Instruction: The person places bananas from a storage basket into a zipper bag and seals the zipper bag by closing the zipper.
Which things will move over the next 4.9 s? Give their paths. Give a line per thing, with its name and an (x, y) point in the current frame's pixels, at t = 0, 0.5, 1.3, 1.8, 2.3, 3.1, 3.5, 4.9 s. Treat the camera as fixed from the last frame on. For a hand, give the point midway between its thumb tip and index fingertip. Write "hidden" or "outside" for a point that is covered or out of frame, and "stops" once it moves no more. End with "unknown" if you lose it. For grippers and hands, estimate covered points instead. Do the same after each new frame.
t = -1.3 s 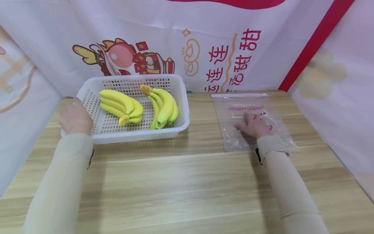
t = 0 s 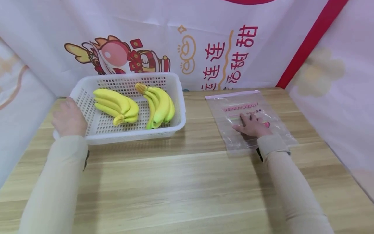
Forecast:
right hand: (234, 120) (234, 122) (242, 121) (242, 126) (242, 123) (242, 123) (241, 123) (237, 120)

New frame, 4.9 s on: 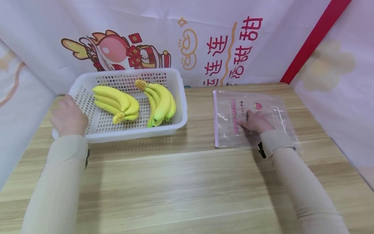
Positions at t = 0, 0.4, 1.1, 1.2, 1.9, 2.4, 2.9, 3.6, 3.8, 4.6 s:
clear zipper bag: (254, 119) (253, 119) (252, 119) (252, 118) (253, 118) (253, 114) (247, 108) (245, 103) stops
right hand: (240, 117) (239, 115) (218, 115) (214, 117) (211, 130) (219, 116) (225, 109) (233, 103) (231, 96) (233, 98)

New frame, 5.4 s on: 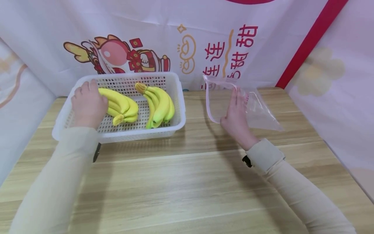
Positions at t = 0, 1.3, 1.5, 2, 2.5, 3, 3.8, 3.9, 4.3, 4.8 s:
banana bunch with green tips: (159, 105) (159, 105) (161, 104) (161, 101) (161, 101) (159, 101) (158, 88) (160, 87) (166, 85) (175, 83)
left hand: (95, 87) (165, 103) (165, 105) (161, 106) (156, 104) (153, 102) (148, 86) (148, 85) (151, 81) (159, 78)

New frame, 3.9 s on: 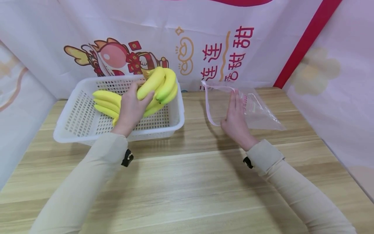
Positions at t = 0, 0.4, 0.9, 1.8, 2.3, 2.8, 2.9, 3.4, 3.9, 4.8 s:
clear zipper bag: (241, 107) (241, 107) (242, 107) (242, 106) (241, 105) (239, 102) (238, 102) (238, 98) (238, 97) (240, 94)
banana bunch with green tips: (158, 88) (164, 86) (174, 84) (194, 97) (198, 104) (203, 102) (203, 102) (206, 102) stops
left hand: (147, 86) (150, 83) (157, 79) (177, 88) (185, 93) (188, 96) (189, 95) (193, 94) (197, 96) (197, 89)

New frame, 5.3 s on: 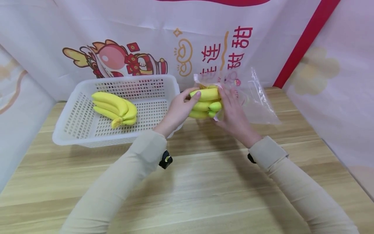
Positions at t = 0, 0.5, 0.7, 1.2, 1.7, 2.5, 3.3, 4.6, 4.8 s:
clear zipper bag: (237, 98) (236, 100) (236, 100) (232, 103) (231, 105) stops
banana bunch with green tips: (206, 101) (208, 99) (209, 99) (210, 99) (211, 100) (214, 104) (218, 106) stops
left hand: (196, 90) (195, 92) (196, 92) (198, 92) (200, 94) (201, 96) (164, 85) (117, 100) (120, 101)
right hand: (212, 103) (214, 102) (213, 101) (212, 101) (212, 99) (213, 96) (217, 91) (219, 94) (219, 95)

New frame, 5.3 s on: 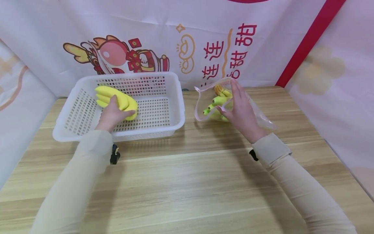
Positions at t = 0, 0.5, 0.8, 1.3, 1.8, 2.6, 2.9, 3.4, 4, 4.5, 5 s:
yellow banana bunch: (119, 102) (118, 102) (118, 103) (119, 103) (122, 101) (132, 93) (145, 86) (167, 85) (190, 96) (200, 107) (199, 101)
left hand: (121, 103) (121, 103) (121, 103) (119, 107) (122, 106) (124, 97) (136, 91) (156, 92) (178, 101) (187, 112) (181, 100)

